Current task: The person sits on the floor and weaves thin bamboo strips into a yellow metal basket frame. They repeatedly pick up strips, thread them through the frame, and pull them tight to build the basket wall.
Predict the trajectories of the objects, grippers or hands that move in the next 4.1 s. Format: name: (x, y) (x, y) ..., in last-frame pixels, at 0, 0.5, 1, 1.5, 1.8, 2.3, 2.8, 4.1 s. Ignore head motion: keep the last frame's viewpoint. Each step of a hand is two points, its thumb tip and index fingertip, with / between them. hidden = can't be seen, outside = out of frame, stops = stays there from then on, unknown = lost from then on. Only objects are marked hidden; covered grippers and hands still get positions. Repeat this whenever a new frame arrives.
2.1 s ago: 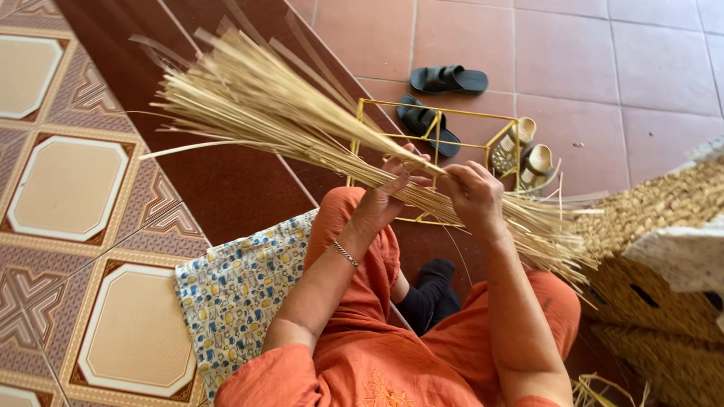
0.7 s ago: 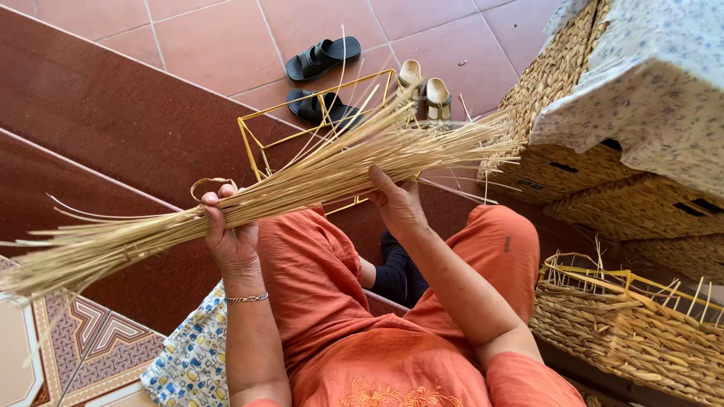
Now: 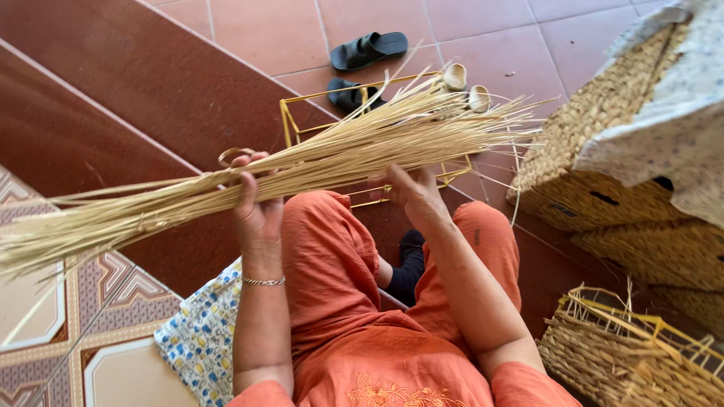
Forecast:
thick bundle of bamboo strips: (249, 190) (275, 173) (91, 203) (124, 254) (152, 227) stops
thin bundle of bamboo strips: (260, 170) (241, 140) (328, 7) (300, 75) (348, 56) (483, 53) (603, 53) (646, 264)
yellow metal basket frame: (373, 138) (373, 138) (373, 138) (373, 138) (373, 138) (365, 126) (389, 109) (405, 165)
left hand: (247, 177)/(243, 162) (257, 144)/(262, 123) outside (78, 220)/(88, 227) (129, 213)/(125, 207) (314, 147)/(309, 158) (342, 68)/(347, 75) (303, 192)/(313, 200)
right hand: (389, 170)/(387, 157) (305, 137)/(300, 111) (372, 66)/(372, 56) (345, 101)/(347, 90) (385, 89)/(389, 79) (490, 102)/(508, 94) (598, 117)/(613, 110) (607, 262)/(605, 241)

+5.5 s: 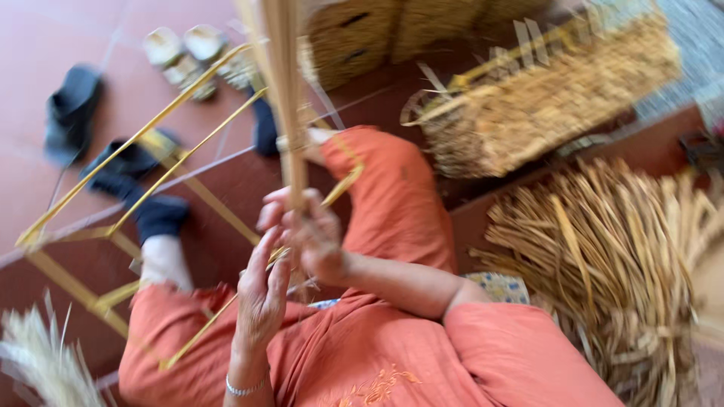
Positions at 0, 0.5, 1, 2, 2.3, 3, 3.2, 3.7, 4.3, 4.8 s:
thin bundle of bamboo strips: (292, 147) (172, 269) (156, 267) (156, 258) (159, 266) (35, 329) (55, 371) (100, 387) stops
yellow metal basket frame: (192, 203) (203, 161) stops
brown dried fiber strand: hidden hidden hidden hidden (625, 262) (287, 250) (240, 318) (192, 389) (235, 299) (188, 281)
left hand: (278, 260)/(274, 233) (182, 277)/(212, 258) (183, 254)/(218, 237) (195, 233)/(204, 213) (200, 260)/(201, 243) (149, 396)/(147, 387) (160, 402)/(158, 402) (163, 404)/(184, 370) (254, 308)/(254, 298) (154, 317)/(151, 303)
right hand: (290, 216)/(273, 197) (495, 182)/(493, 180) (606, 208)/(613, 210) (634, 225)/(629, 231) (626, 218)/(625, 224) (292, 280)/(274, 286) (271, 348)/(244, 361) (245, 394)/(214, 406) (233, 292)/(230, 299) (188, 285)/(188, 286)

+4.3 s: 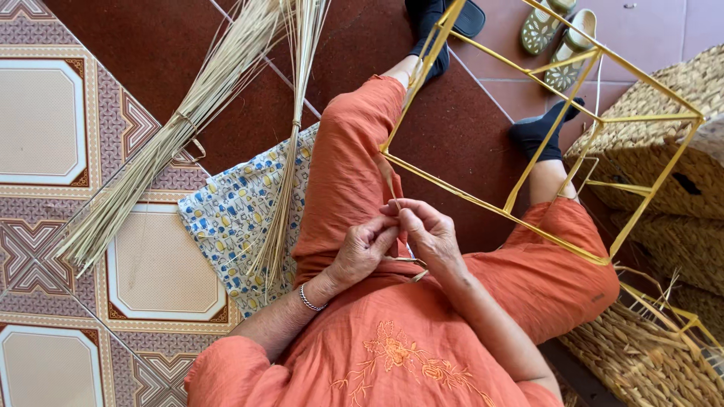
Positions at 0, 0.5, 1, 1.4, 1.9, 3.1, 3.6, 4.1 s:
brown dried fiber strand: (397, 209) (405, 160) (394, 153) (371, 167) (397, 128) (438, 133) (377, 149) (379, 159)
left hand: (395, 232)/(402, 227) (367, 144)/(372, 132) (382, 124)/(386, 130) (372, 154)/(372, 140) (366, 156)/(374, 138) (365, 159)/(373, 139) (368, 158)/(375, 152) (308, 106)/(300, 87)
right hand: (408, 208)/(394, 204) (399, 161)/(394, 159) (391, 152)/(385, 141) (377, 183)/(371, 176) (413, 115)/(441, 120) (470, 124)/(448, 140) (416, 170)/(398, 178) (377, 194)/(380, 175)

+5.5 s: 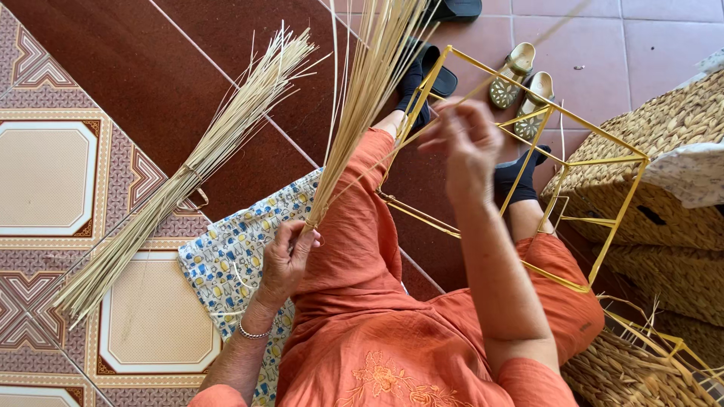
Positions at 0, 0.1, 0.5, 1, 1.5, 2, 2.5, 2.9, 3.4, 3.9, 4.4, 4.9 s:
thin bundle of bamboo strips: (313, 220) (307, 219) (281, 217) (295, 201) stops
brown dried fiber strand: (393, 201) (393, 201) (393, 201) (393, 201) (393, 201) (390, 208) (386, 232) (416, 201) (441, 182) (385, 225) (387, 225) (382, 218)
thin bamboo strip: (464, 102) (501, 85) (547, 83) (537, 130) (350, 121) (369, 117) (402, 151) (402, 154) (404, 155) (400, 150) (405, 158) (402, 153)
left hand: (310, 235)/(311, 231) (302, 234)/(305, 229) (271, 232)/(282, 234) (355, 209)/(356, 185) (348, 150)/(358, 156) (372, 123)/(376, 121) (400, 170)/(398, 167) (391, 194)/(389, 193) (387, 207)/(401, 201) (388, 213)/(395, 208) (386, 209)/(391, 204) (393, 200)/(389, 194)
right hand: (448, 114)/(442, 112) (503, 84)/(496, 84) (695, 22)/(652, 30) (685, 51)/(669, 50) (440, 223)/(437, 231) (386, 191)/(384, 195) (383, 246)/(381, 252) (432, 206)/(433, 206) (417, 203)/(418, 203) (380, 233)/(377, 230) (385, 237)/(387, 222) (367, 227)/(371, 228)

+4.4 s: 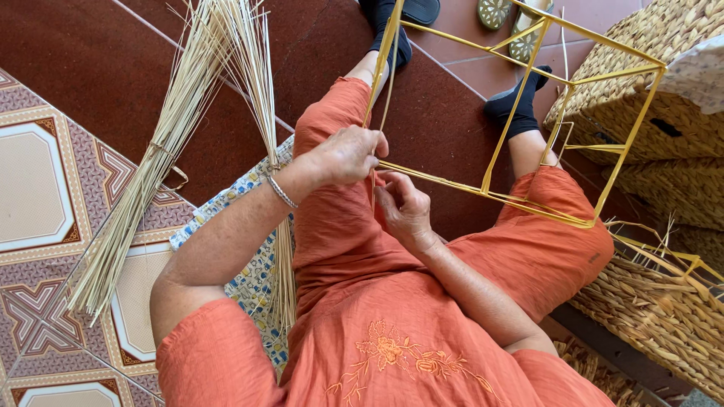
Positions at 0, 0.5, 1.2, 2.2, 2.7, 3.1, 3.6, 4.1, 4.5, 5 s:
brown dried fiber strand: (377, 175) (371, 168) (371, 192) (389, 166) (376, 169) (376, 183) (428, 141) (379, 173) stops
thin bamboo strip: (388, 96) (376, 90) (382, 96) (374, 86) (365, 88) (356, 88) (390, 93) (367, 99) (315, 80) (315, 80)
left hand: (374, 158)/(379, 152) (380, 147)/(376, 141) (375, 156)/(381, 154) (381, 166)/(394, 151) (367, 167)/(385, 143) (365, 160)/(379, 143) (382, 168)/(386, 157) (371, 173)/(379, 171) (286, 120)/(285, 111) (282, 145)/(272, 155)
right hand: (377, 189)/(377, 173) (357, 181)/(361, 181) (369, 213)/(369, 211) (389, 188)/(395, 178) (382, 195)/(386, 178) (383, 200)/(385, 204) (459, 140)/(453, 123) (392, 196)/(395, 170) (380, 190)/(378, 182) (384, 186)/(382, 177)

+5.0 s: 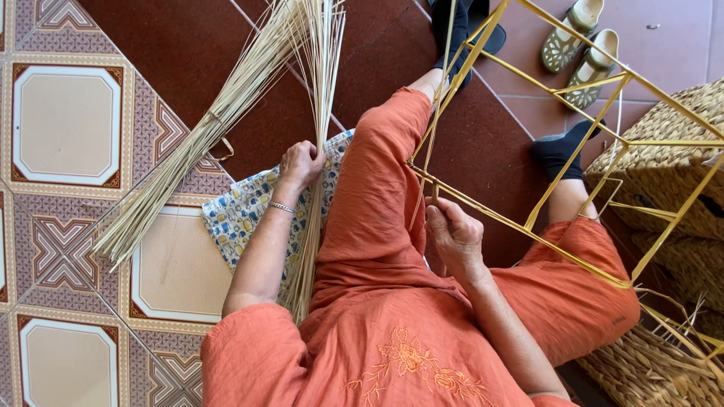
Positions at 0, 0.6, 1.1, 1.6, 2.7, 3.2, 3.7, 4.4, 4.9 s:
thin bundle of bamboo strips: (319, 153) (316, 195) (331, 213) (332, 214) (305, 185) (299, 167) (315, 182) stops
brown dried fiber strand: (436, 198) hidden hidden hidden (433, 210) (433, 210) (433, 210) (447, 212) (473, 211)
thin bamboo strip: hidden hidden hidden (380, 99) (585, 85) (543, 109) (482, 142) (492, 130) (466, 135)
left hand: (333, 145)/(321, 152) (316, 206)/(325, 204) (330, 229)/(338, 223) (328, 228)/(338, 223) (305, 194)/(312, 192) (321, 179)/(305, 147) (464, 175)/(465, 171) (488, 145)/(482, 144) (450, 180)/(445, 175)
right hand: (429, 208)/(429, 198) (409, 177)/(411, 166) (371, 143)/(368, 144) (367, 157)/(362, 152) outside unknown

